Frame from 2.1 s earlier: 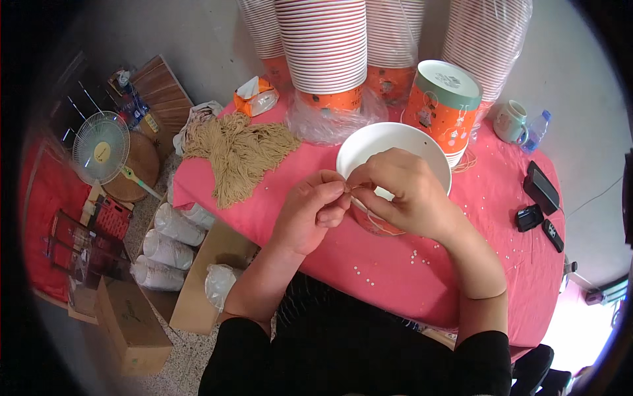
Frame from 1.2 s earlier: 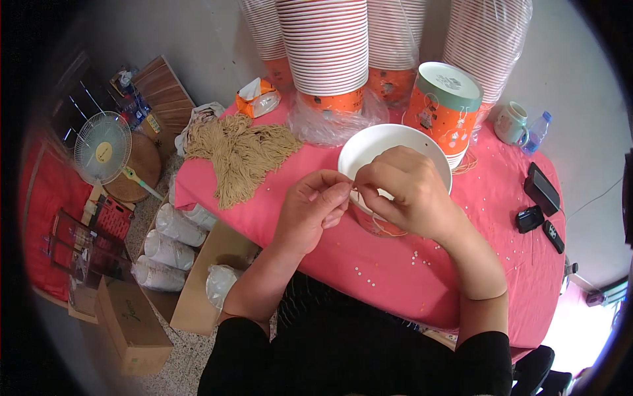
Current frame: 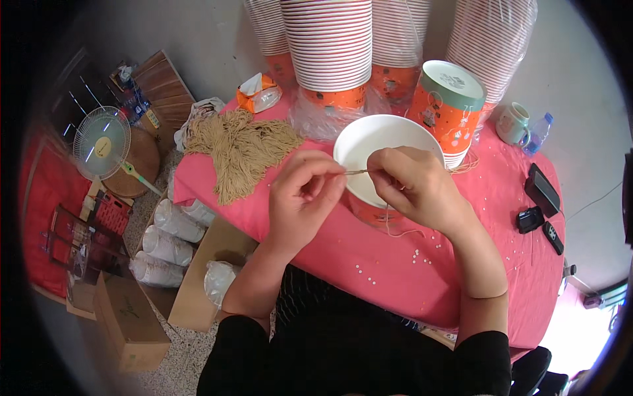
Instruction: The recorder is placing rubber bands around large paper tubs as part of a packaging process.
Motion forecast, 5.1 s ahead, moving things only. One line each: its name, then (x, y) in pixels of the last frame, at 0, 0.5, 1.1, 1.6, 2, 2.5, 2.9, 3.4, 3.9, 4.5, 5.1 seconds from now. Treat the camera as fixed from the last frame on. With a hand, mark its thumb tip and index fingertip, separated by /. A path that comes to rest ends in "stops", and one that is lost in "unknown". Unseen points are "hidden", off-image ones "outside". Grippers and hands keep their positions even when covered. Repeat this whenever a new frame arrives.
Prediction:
orange printed paper tub: (386, 170) (386, 170) (386, 170) (386, 170) (386, 170) (386, 170) (369, 175) (378, 147) stops
piece of tan twine: (386, 210) (392, 217) (405, 136) (401, 139) (397, 142) (409, 134) (399, 161) (397, 163) (389, 123) (422, 112) (386, 147)
left hand: (343, 179)/(341, 168) (344, 178)/(340, 173) (327, 175)/(331, 163) (344, 177)/(342, 167) (334, 174)/(334, 167) (368, 213)/(376, 195) (330, 154)/(333, 147) (353, 107)/(356, 100) (375, 159)/(390, 166) (354, 125)/(352, 124) (378, 150)/(373, 146)
right hand: (378, 181)/(379, 170) (380, 186)/(375, 169) (422, 144)/(427, 135) (422, 149)/(425, 138) (420, 152)/(422, 140) (421, 138)/(423, 127) (416, 188)/(408, 157) (416, 225)/(397, 222) (415, 117)/(411, 110) (472, 106)/(469, 99) (395, 157)/(390, 142)

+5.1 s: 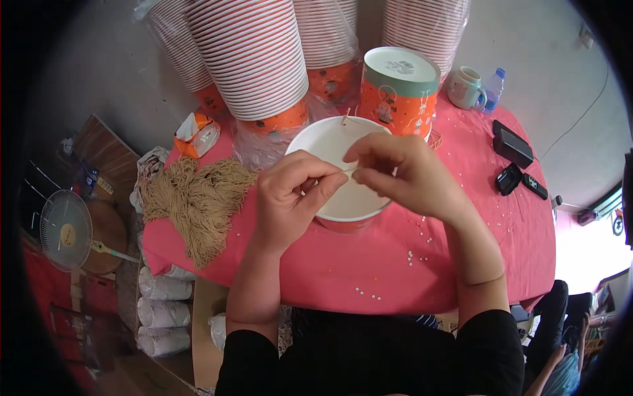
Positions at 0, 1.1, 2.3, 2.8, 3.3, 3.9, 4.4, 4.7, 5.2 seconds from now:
orange printed paper tub: (341, 174) (359, 153) (367, 139) (365, 139) (367, 140) (370, 138) (371, 142) (370, 146) (376, 167)
piece of tan twine: (350, 171) (407, 104) (427, 90) (422, 88) (419, 89) (414, 90) (412, 94) (410, 102) (388, 122)
left hand: (342, 177)/(336, 175) (335, 223)/(340, 219) (344, 234)/(349, 224) (347, 231)/(352, 221) (348, 227)/(352, 219) (350, 220)/(350, 214) (351, 220)/(352, 215) (351, 216)/(351, 213) (350, 212)/(351, 198)
right hand: (363, 178)/(353, 163) (380, 195)/(378, 192) (380, 210)/(387, 206) (383, 209)/(382, 205) (377, 205)/(387, 203) (375, 202)/(382, 199) (376, 208)/(384, 207) (377, 206)/(378, 207) (378, 211)/(377, 212)

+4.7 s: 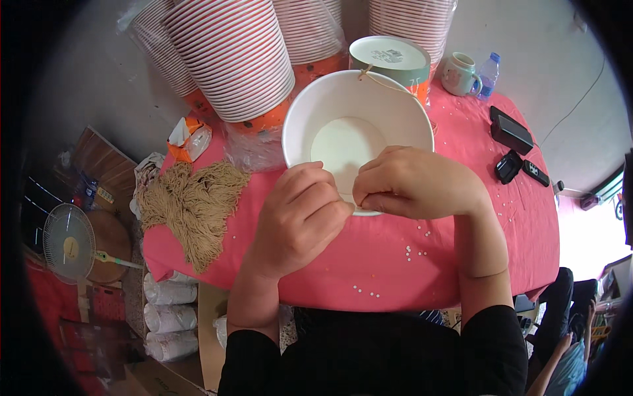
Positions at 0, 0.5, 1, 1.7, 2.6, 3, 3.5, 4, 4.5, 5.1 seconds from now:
orange printed paper tub: (357, 140) (366, 162) (374, 151) (364, 160) stops
piece of tan twine: (401, 90) (379, 112) (389, 105) (387, 108) (325, 181) (318, 171) (383, 124) (368, 185) (349, 176) (342, 150)
left hand: (344, 213)/(343, 210) (343, 208)/(343, 195) (349, 206)/(343, 203) (339, 202)/(333, 203) (308, 163)/(303, 159) (285, 148)/(281, 138) (318, 168)/(324, 161) (289, 164)/(293, 166) (334, 180)/(336, 174) (340, 189)/(343, 187)
right hand: (370, 201)/(372, 202) (372, 206)/(371, 207) (372, 208)/(374, 203) (364, 202)/(360, 194) (335, 193)/(341, 186) (336, 187)/(345, 187) (336, 179)/(343, 179) (391, 186)/(382, 173) (365, 178)/(363, 168) (355, 153)/(349, 142)

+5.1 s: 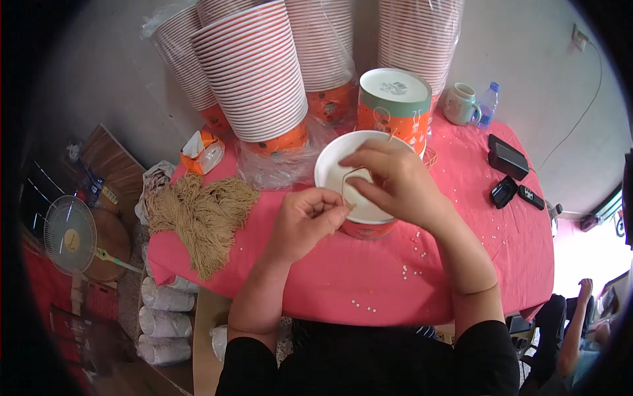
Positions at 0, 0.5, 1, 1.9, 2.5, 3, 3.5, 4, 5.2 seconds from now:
piece of tan twine: (348, 174) (341, 190) (359, 186) (348, 205) (345, 201) (338, 208) (334, 203) (335, 198) (344, 195)
left hand: (344, 209)/(347, 208) (336, 199)/(340, 196) (336, 202)/(340, 199) (341, 204)/(341, 199) (343, 204)/(339, 201) (332, 202)/(330, 199) (323, 196)/(327, 197) (326, 195)/(330, 193) (330, 212)/(330, 210)
right hand: (359, 178)/(355, 167) (355, 196)/(353, 188) (377, 175)/(378, 171) (352, 197)/(357, 194) (349, 197)/(355, 205) (343, 206)/(351, 211) (344, 201)/(343, 196) (348, 196)/(346, 190) (359, 186)/(357, 180)

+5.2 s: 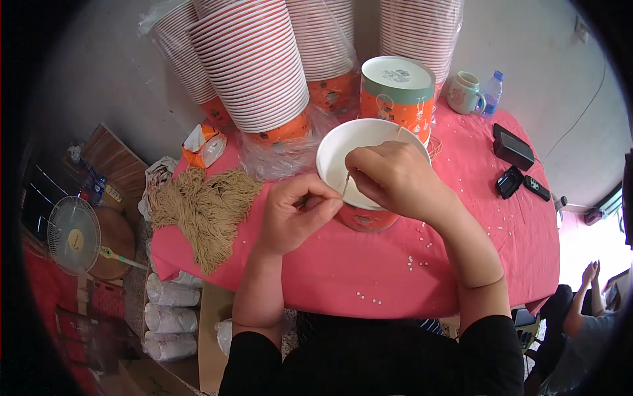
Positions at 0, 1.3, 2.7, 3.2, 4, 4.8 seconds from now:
orange printed paper tub: (371, 173) (371, 173) (364, 173) (357, 173) (378, 135) (404, 55)
piece of tan twine: (346, 184) (371, 155) (400, 151) (381, 150) hidden (401, 157)
left hand: (332, 202)/(332, 200) (335, 198)/(335, 194) (334, 209)/(332, 191) (299, 170)/(295, 159) (277, 147)/(284, 144) (294, 152)/(300, 154)
right hand: (362, 175)/(360, 169) (398, 145)/(403, 140) (430, 137)/(431, 133) (419, 181)/(427, 157) (437, 137)/(450, 116) (451, 18)/(448, 47)

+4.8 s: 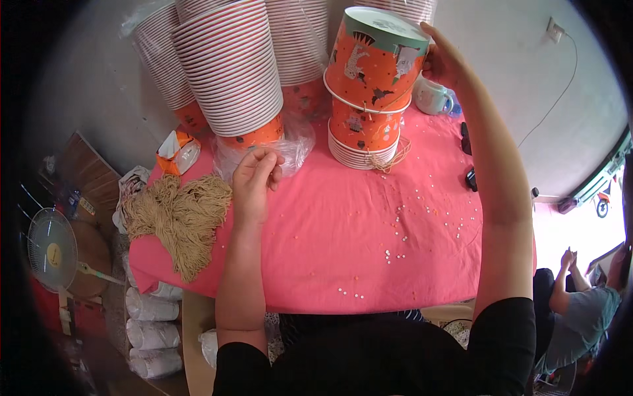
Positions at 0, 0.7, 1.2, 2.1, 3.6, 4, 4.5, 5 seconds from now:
orange printed paper tub: (376, 59) (367, 99) (366, 101) (356, 97) stops
orange printed paper tub: hidden hidden hidden hidden hidden hidden (302, 179) (305, 193)
left hand: (269, 154)/(276, 156) (274, 156)/(280, 157) (275, 157)/(281, 159) (284, 159)/(290, 162) (295, 166)/(287, 151) (279, 162)/(270, 143) (217, 144)/(262, 125) (248, 151)/(277, 137)
right hand: (422, 23)/(418, 51) (397, 63)/(403, 86) (394, 67)/(406, 85) (405, 93)/(413, 120) (230, 3)/(235, 0) outside (338, 116)/(332, 109) (351, 158)/(339, 155)

